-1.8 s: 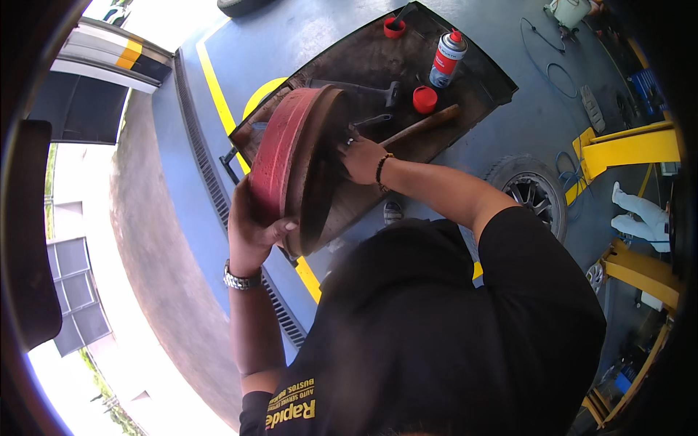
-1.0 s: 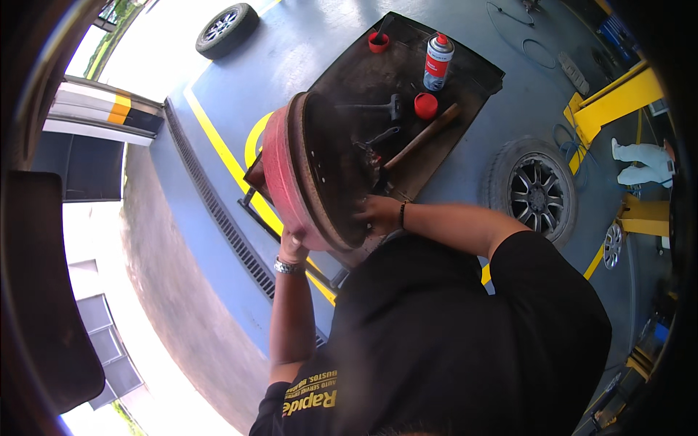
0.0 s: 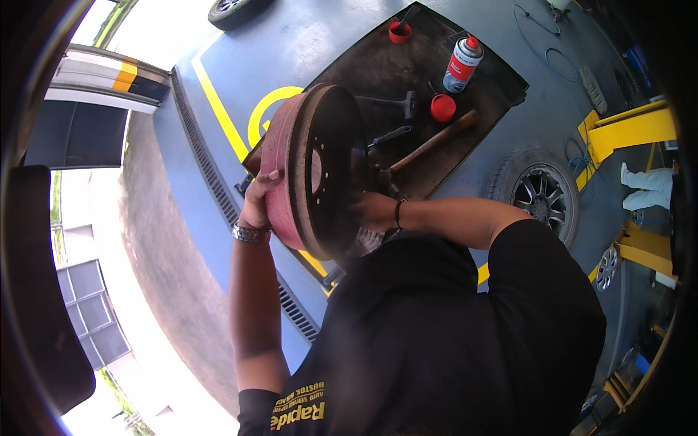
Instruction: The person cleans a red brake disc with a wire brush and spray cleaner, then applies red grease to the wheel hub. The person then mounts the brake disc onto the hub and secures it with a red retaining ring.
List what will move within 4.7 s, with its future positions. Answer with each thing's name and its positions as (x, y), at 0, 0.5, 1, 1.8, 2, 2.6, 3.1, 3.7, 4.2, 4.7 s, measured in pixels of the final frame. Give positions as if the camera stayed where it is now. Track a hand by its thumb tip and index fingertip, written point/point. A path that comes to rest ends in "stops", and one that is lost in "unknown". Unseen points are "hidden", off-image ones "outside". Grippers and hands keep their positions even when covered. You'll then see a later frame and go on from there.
red brake drum: (314, 171) (323, 172) (332, 173) (320, 175) (319, 173) (316, 168) (311, 169) (314, 171) stops
dark sandpaper piece: hidden (365, 147) hidden hidden hidden (357, 131) (350, 105) (349, 123) (390, 121) (431, 122)
left hand: (273, 175)/(291, 154) (288, 172)/(301, 148) (307, 172)/(316, 142) (285, 179)/(306, 155) (278, 176)/(301, 155) (263, 170)/(289, 152) (259, 173)/(282, 156) unknown
right hand: (365, 206)/(355, 197) (368, 181)/(356, 174) (362, 130)/(344, 116) (357, 253)/(341, 251) (353, 261)/(335, 255) (367, 165)/(354, 151) (357, 77)/(326, 91) (363, 147)/(354, 139) (332, 136)/(318, 137) (424, 143)/(430, 139)

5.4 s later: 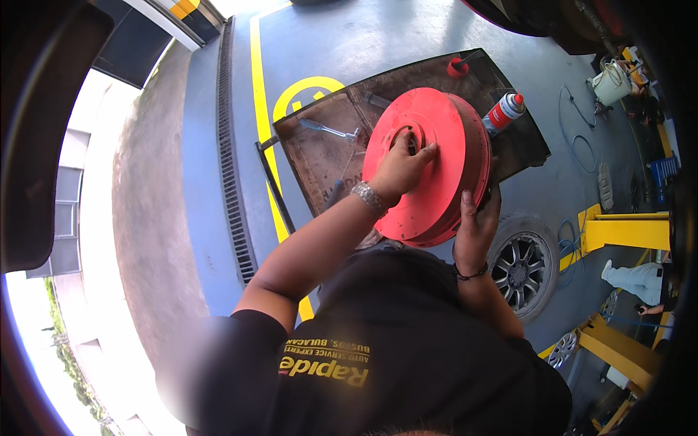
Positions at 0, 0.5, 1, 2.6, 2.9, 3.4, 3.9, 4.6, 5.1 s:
red brake drum: (426, 166) (433, 177) (435, 179) (442, 174) stops
dark sandpaper piece: (490, 185) (498, 198) (503, 205) hidden hidden hidden hidden (484, 228) (505, 214)
red retaining ring: (408, 142) (363, 140) (326, 149) stops
dark dirty rag: (365, 234) (365, 234) (365, 234) (344, 192) (352, 158) (332, 168) (327, 129) (327, 192) (328, 190)
left hand: (429, 147)/(410, 135) (361, 154)/(366, 151) (320, 170)/(324, 158) (321, 183)/(344, 163) (333, 192)/(363, 173) (331, 188)/(336, 177) (330, 146)/(319, 132) (363, 189)/(346, 176) unknown
right hand: (460, 193)/(489, 173) (497, 198)/(484, 193) (494, 195)/(495, 196) (341, 206)/(340, 183) (367, 155)/(356, 149) (404, 172)/(367, 188) (446, 137)/(369, 150) (489, 214)/(476, 216) (509, 204)/(501, 204)

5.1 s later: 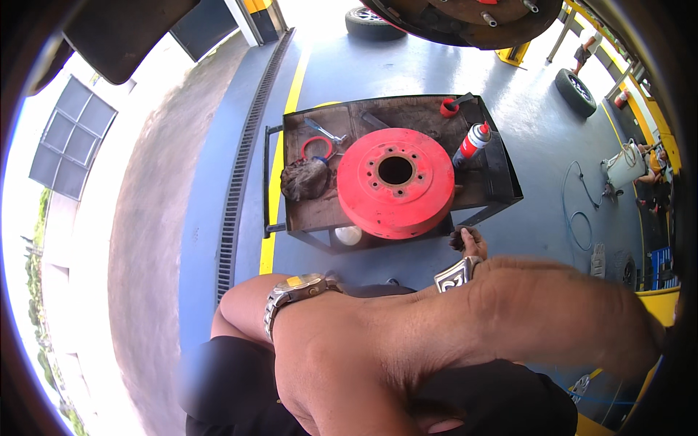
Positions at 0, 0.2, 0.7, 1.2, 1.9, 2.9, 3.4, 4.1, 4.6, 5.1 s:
red brake drum: (395, 181) (395, 181) (395, 181) (393, 178) (399, 152) (362, 155) (362, 169) stops
dark sandpaper piece: (459, 239) (451, 239) (430, 240) hidden hidden hidden hidden (403, 190) (464, 254) (458, 223)
dark dirty rag: (304, 180) (304, 180) (304, 180) (304, 180) (304, 180) (226, 131) (175, 103) (314, 42) outside hidden
left hand: (437, 433)/outside (428, 378)/(493, 343) (347, 266)/(339, 260) (312, 236)/(308, 226) (314, 226)/(303, 203) (310, 210)/(300, 188) (267, 191)/(266, 190) (268, 99)/(290, 72) outside unknown
right hand: (464, 229)/(457, 228) (451, 232)/(444, 232) (415, 234)/(428, 235) (369, 203)/(388, 173) (390, 127)/(400, 132) (347, 136)/(361, 137) (347, 174)/(360, 158) (394, 193)/(396, 186) (461, 244)/(457, 246) (454, 221)/(452, 220)

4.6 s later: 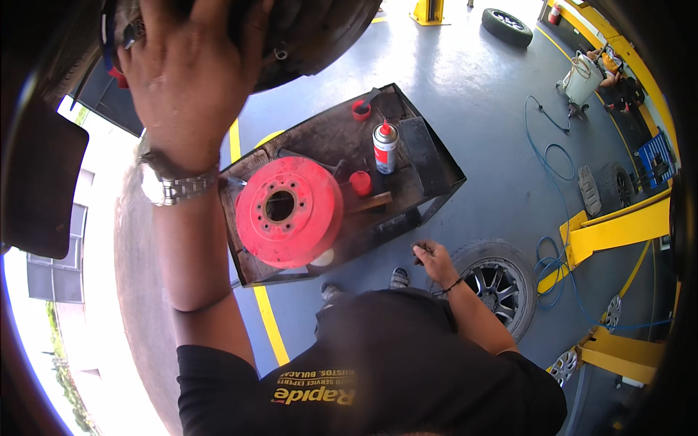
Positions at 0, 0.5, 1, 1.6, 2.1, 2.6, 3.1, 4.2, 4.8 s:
dark sandpaper piece: (421, 255) (402, 227) (403, 229) (433, 246) (370, 200) hidden hidden hidden hidden
dark dirty rag: (118, 49) hidden hidden (226, 199) (243, 255) (224, 256) stops
red grease cup with stick: (361, 111) (361, 111) (361, 111) (361, 111) (361, 111) (361, 111) hidden (274, 235) (294, 223)
right hand: (414, 247)/(412, 248) (396, 228)/(396, 226) (397, 232)/(396, 228) (427, 245)/(427, 242) (360, 197)/(360, 192) (364, 113)/(394, 104) (357, 118)/(379, 111) (252, 261)/(209, 210) (279, 236)/(260, 218)

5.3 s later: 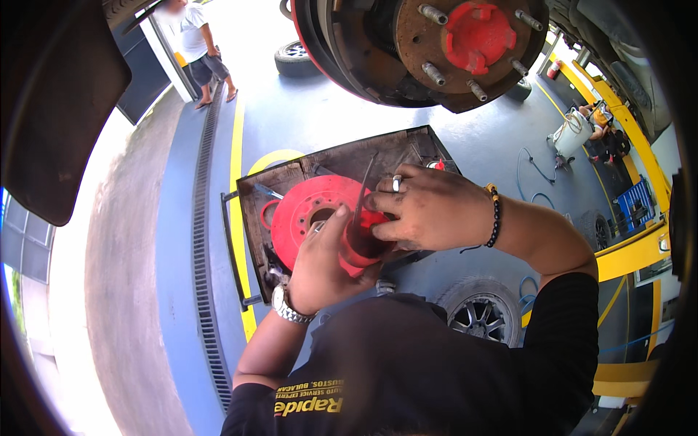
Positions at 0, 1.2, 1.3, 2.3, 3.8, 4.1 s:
red grease cup with stick: (365, 240) (298, 282) (297, 282) (302, 275) (326, 256) (348, 246)
left hand: (372, 264)/(344, 207) (313, 300)/(263, 261) (312, 299)/(262, 260) (314, 293)/(268, 250) (336, 276)/(277, 229) (355, 262)/(327, 219)
right hand: (397, 246)/(387, 234) (505, 74)/(498, 14) (505, 72)/(500, 13) (501, 67)/(496, 16) (419, 224)/(388, 184) (375, 270)/(351, 240)

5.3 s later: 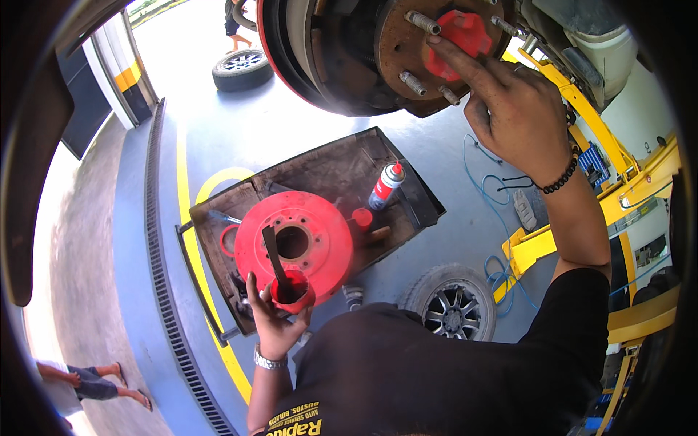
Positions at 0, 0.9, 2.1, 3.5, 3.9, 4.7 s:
red grease cup with stick: (291, 291) (285, 296) (295, 293) (326, 282) (323, 283) (342, 291)
left hand: (309, 307)/(247, 272) (302, 309)/(243, 278) (311, 308)/(252, 274) (343, 303)/(282, 255) (340, 297)/(270, 265) (358, 304)/(294, 281)
right hand: (470, 96)/(430, 50) (488, 75)/(444, 47) (476, 108)/(440, 71) (435, 234)/(420, 154) (462, 170)/(428, 82) (478, 135)/(437, 73)

